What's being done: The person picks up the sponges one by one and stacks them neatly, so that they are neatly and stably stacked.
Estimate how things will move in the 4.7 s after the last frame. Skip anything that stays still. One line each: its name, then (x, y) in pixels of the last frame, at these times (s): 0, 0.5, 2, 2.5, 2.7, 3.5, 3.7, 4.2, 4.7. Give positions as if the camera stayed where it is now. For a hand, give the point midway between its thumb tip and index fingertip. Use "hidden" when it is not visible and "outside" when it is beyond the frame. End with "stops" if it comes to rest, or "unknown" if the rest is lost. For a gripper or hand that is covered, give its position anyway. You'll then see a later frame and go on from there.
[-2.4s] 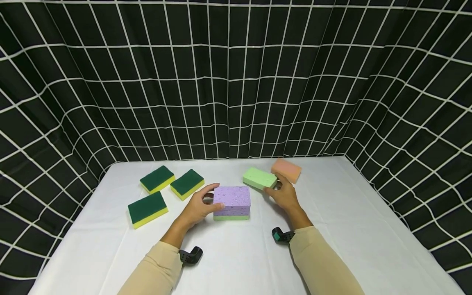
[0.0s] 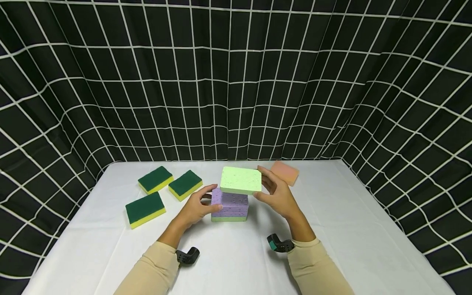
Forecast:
light green sponge: (241, 180) (234, 187) (230, 193) stops
right hand: (262, 180) (253, 185) (249, 192) (249, 192) (249, 192) (250, 190) (257, 186) (285, 162) (300, 156)

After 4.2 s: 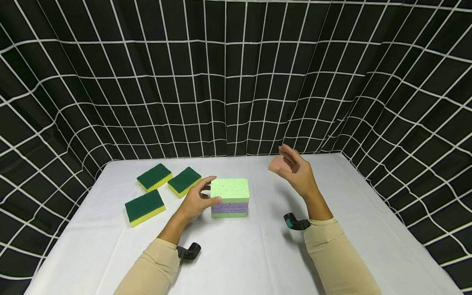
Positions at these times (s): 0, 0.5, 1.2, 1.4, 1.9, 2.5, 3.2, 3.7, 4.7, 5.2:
orange-pink sponge: (280, 166) (280, 166) (280, 166) (280, 166) (284, 167) (283, 167) (291, 168) (292, 165) (280, 162) (265, 165)
right hand: (285, 158) (299, 151) (302, 160) (300, 164) (299, 168) (297, 170) (305, 169) (308, 166) (298, 164) (284, 166)

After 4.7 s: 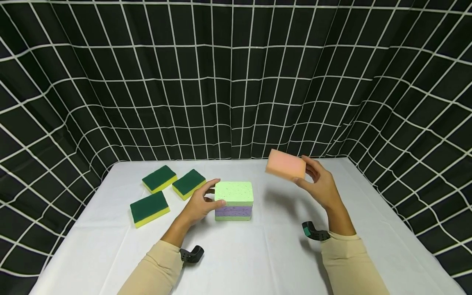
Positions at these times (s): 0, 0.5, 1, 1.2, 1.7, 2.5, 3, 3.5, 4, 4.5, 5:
orange-pink sponge: (285, 166) (271, 168) (254, 172) (246, 173) (236, 180) (234, 187) stops
left hand: (227, 190) (227, 191) (226, 190) (226, 191) (228, 191) (227, 191) (227, 191) (226, 190) (226, 190) (202, 185) (152, 182)
right hand: (303, 168) (289, 170) (272, 172) (265, 174) (253, 179) (250, 184) stops

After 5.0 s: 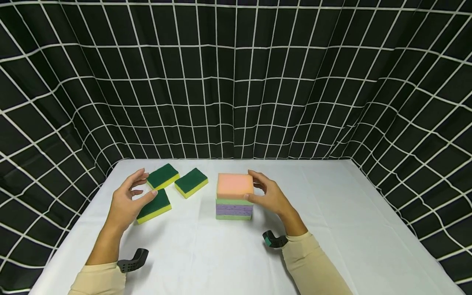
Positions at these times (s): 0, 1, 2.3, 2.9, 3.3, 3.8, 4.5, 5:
green and yellow scouring sponge: (153, 206) (153, 206) (152, 201) (157, 191) (165, 189) (179, 188) (204, 179) (219, 176)
left hand: (155, 180) (139, 193) (147, 203) (150, 193) (157, 192) (171, 191) (196, 180) (212, 176)

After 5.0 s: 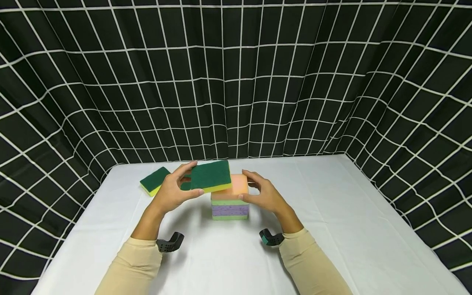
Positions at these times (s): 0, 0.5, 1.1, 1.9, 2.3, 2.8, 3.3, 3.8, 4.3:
green and yellow scouring sponge: (211, 176) (223, 178) (228, 179) stops
left hand: (205, 177) (217, 176) (222, 177) stops
right hand: (245, 183) (244, 183) (244, 183) (244, 184) (244, 183) (245, 183) (246, 181) (246, 172) (242, 173)

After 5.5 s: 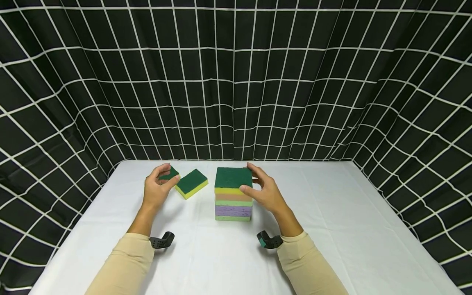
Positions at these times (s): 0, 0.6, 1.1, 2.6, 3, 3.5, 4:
green and yellow scouring sponge: (191, 184) (191, 184) (192, 181) (188, 180) (183, 176) (185, 169) (192, 166)
left hand: (179, 170) (189, 181) (186, 184) (181, 182) (176, 178) (174, 172) (180, 167)

